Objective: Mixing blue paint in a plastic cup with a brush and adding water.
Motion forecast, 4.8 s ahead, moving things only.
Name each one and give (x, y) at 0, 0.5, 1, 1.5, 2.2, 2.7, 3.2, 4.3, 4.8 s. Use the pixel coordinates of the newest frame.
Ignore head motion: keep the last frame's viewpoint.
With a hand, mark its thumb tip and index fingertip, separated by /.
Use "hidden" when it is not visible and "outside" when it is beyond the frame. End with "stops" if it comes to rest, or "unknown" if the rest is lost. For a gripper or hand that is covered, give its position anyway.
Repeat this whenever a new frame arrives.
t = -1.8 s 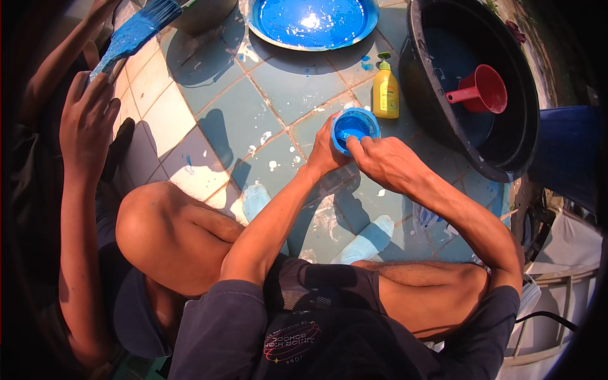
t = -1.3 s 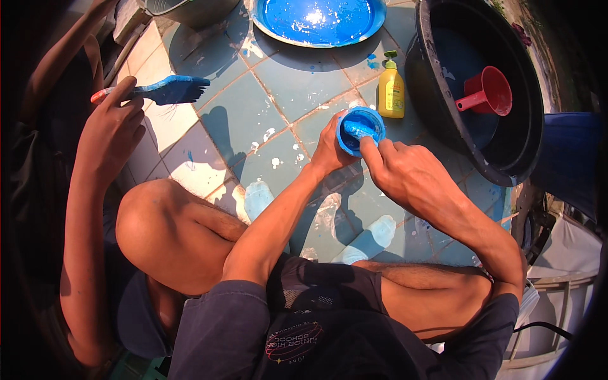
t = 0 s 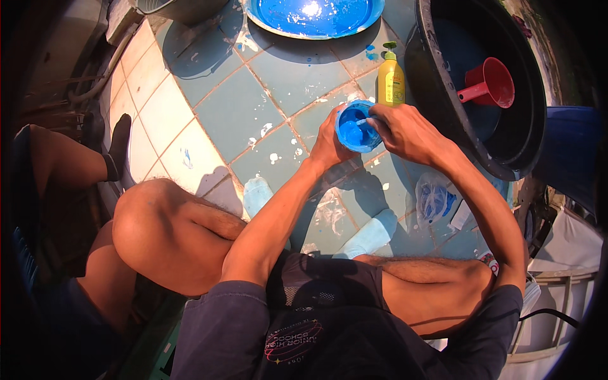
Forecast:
plastic cup of blue paint: (359, 126) (360, 126) (359, 126) (359, 125) (359, 120) (361, 122) (359, 126) (434, 139) (497, 168)
paint-covered brush with red-tipped handle: (365, 122) (368, 123) (361, 136) (361, 138) (365, 127) (370, 129) (377, 128) (459, 185) (516, 210)
left hand: (364, 147)/(353, 106) (367, 146)/(355, 106) (368, 147)/(356, 108) (368, 147)/(356, 109) (372, 139)/(354, 106) (374, 138)/(353, 107) (370, 143)/(358, 113) (439, 173)/(442, 125) (481, 189)/(495, 146)
right hand: (375, 124)/(382, 122) (384, 128)/(391, 127) (393, 149)/(389, 141) (378, 150)/(368, 141) (384, 151)/(384, 141) (383, 142)/(383, 135) (384, 127)/(388, 123) (466, 194)/(480, 174) (509, 220)/(528, 204)

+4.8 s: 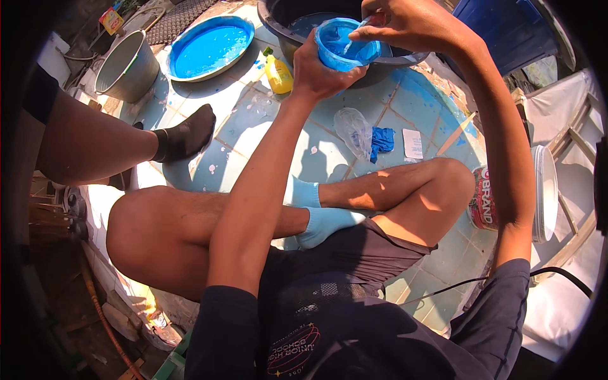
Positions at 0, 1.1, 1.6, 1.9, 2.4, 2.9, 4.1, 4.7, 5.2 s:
plastic cup of blue paint: (347, 45) (314, 136) (315, 135) (317, 134) (319, 134) (316, 132) stops
paint-covered brush with red-tipped handle: (357, 33) (311, 126) (314, 124) (317, 123) (316, 126) (309, 136) (315, 140) stops
clear plastic bag with blue pigment: (364, 135) (364, 135) (364, 135) (364, 135) (364, 135) (364, 135) (372, 147) (421, 150) (445, 39)
left hand: (354, 70)/(330, 34) (319, 156)/(311, 115) (319, 156)/(314, 117) (319, 156)/(315, 118) (320, 156)/(315, 117) (320, 154)/(315, 119) (318, 156)/(311, 115) (317, 152)/(312, 113) (318, 151)/(311, 113)
right hand: (348, 37)/(371, 27) (319, 133)/(324, 123) (314, 129)/(323, 122) (323, 125)/(330, 120) (322, 133)/(324, 123) (320, 144)/(314, 134) (370, 132)/(396, 145) (419, 135)/(412, 124) (446, 37)/(415, 15)

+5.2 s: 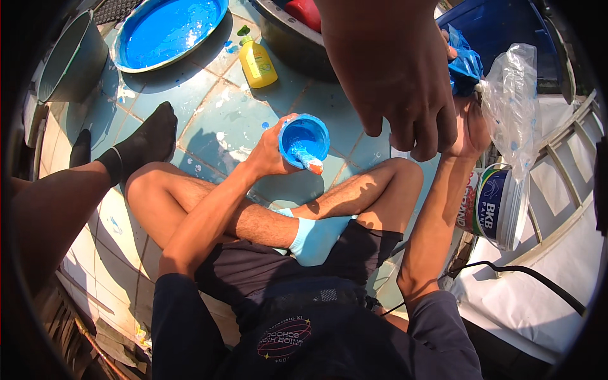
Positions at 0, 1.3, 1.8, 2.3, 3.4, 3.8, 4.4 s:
paint-covered brush with red-tipped handle: (307, 158) (303, 156) (317, 143) (309, 143) (301, 137) (303, 139) (320, 142)
right hand: (499, 92)/(483, 60) (307, 167)/(320, 157) (329, 148)/(340, 145) (329, 158)/(317, 146) (333, 145)/(324, 136) (312, 143)/(322, 136) (341, 147)/(347, 137)

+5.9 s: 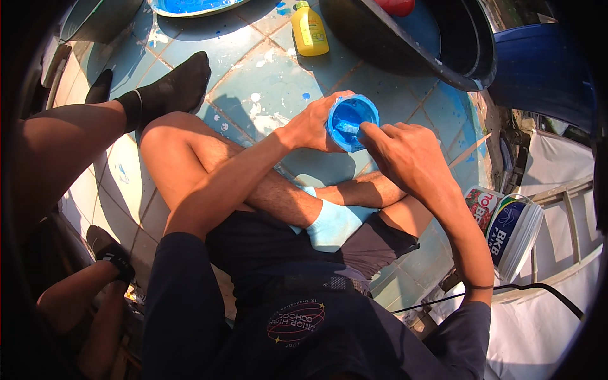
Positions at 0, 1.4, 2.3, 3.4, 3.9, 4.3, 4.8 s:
paint-covered brush with red-tipped handle: (350, 128) (363, 129) (366, 146) (358, 133) (376, 138) (365, 135) (351, 142)
right hand: (369, 144)/(371, 132) (381, 141)/(387, 130) (390, 181)/(391, 158) (375, 147)/(376, 137) (393, 162)/(401, 150) (375, 155)/(380, 141) (373, 163)/(364, 146)

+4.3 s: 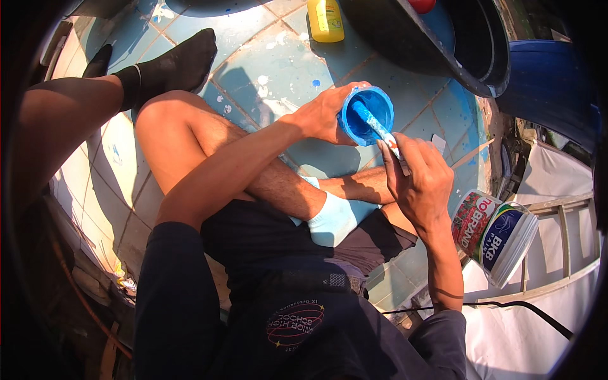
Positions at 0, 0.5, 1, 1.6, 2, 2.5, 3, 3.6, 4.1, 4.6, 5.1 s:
plastic cup of blue paint: (367, 115) (364, 118) (366, 116) (365, 113) (371, 103) (364, 106) (364, 102) (386, 79) (511, 101) (549, 134) (535, 131)
paint-covered brush with red-tipped handle: (380, 130) (364, 135) (387, 128) (370, 129) (380, 116) (378, 96) (375, 110) (430, 67) hidden hidden (577, 118)
left hand: (361, 146)/(372, 89) (356, 146)/(370, 93) (360, 147)/(376, 94) (358, 144)/(374, 89) (357, 133)/(374, 81) (344, 130)/(372, 95) (369, 126)/(349, 80) (393, 123)/(402, 60) (542, 139)/(556, 98) (588, 181)/(584, 153) (543, 179)/(558, 112)
right hand: (387, 152)/(395, 138) (383, 159)/(377, 141) (408, 145)/(410, 130) (375, 143)/(381, 130) (388, 130)/(397, 124) (389, 92)/(397, 98) (384, 118)/(389, 111) (444, 52)/(437, 57) unknown

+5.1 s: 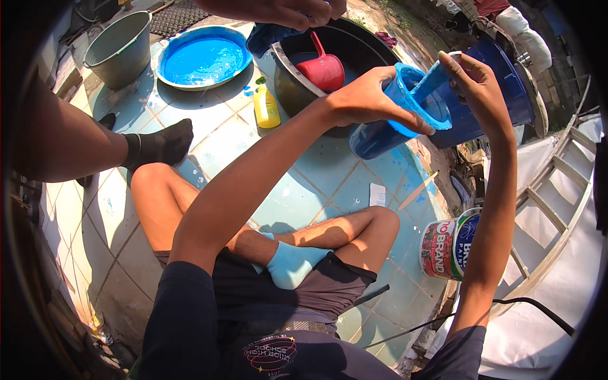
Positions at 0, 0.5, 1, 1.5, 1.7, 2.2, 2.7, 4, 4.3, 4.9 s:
plastic cup of blue paint: (402, 111) (323, 117) (310, 138) (305, 151) (306, 154) (307, 156) (307, 161) (307, 165) (308, 164) (313, 161)
paint-covered brush with red-tipped handle: (433, 78) (339, 105) (339, 106) (338, 114) (340, 116) (341, 110) hidden hidden hidden hidden
left hand: (420, 132)/(421, 89) (335, 150)/(327, 99) (313, 159)/(312, 125) (305, 170)/(307, 139) (302, 172)/(305, 141) (307, 160)/(309, 142) (316, 177)/(308, 155) (318, 172)/(313, 149) (308, 171)/(305, 147) (318, 173)/(313, 149)
right hand: (440, 59)/(434, 69) (350, 102)/(351, 103) (328, 113)/(329, 113) (333, 123)/(333, 120) (334, 126)/(332, 121) (336, 123)/(337, 123) (336, 119)/(331, 116) (336, 119)/(336, 116) (332, 117)/(329, 112) (340, 123)/(332, 113)

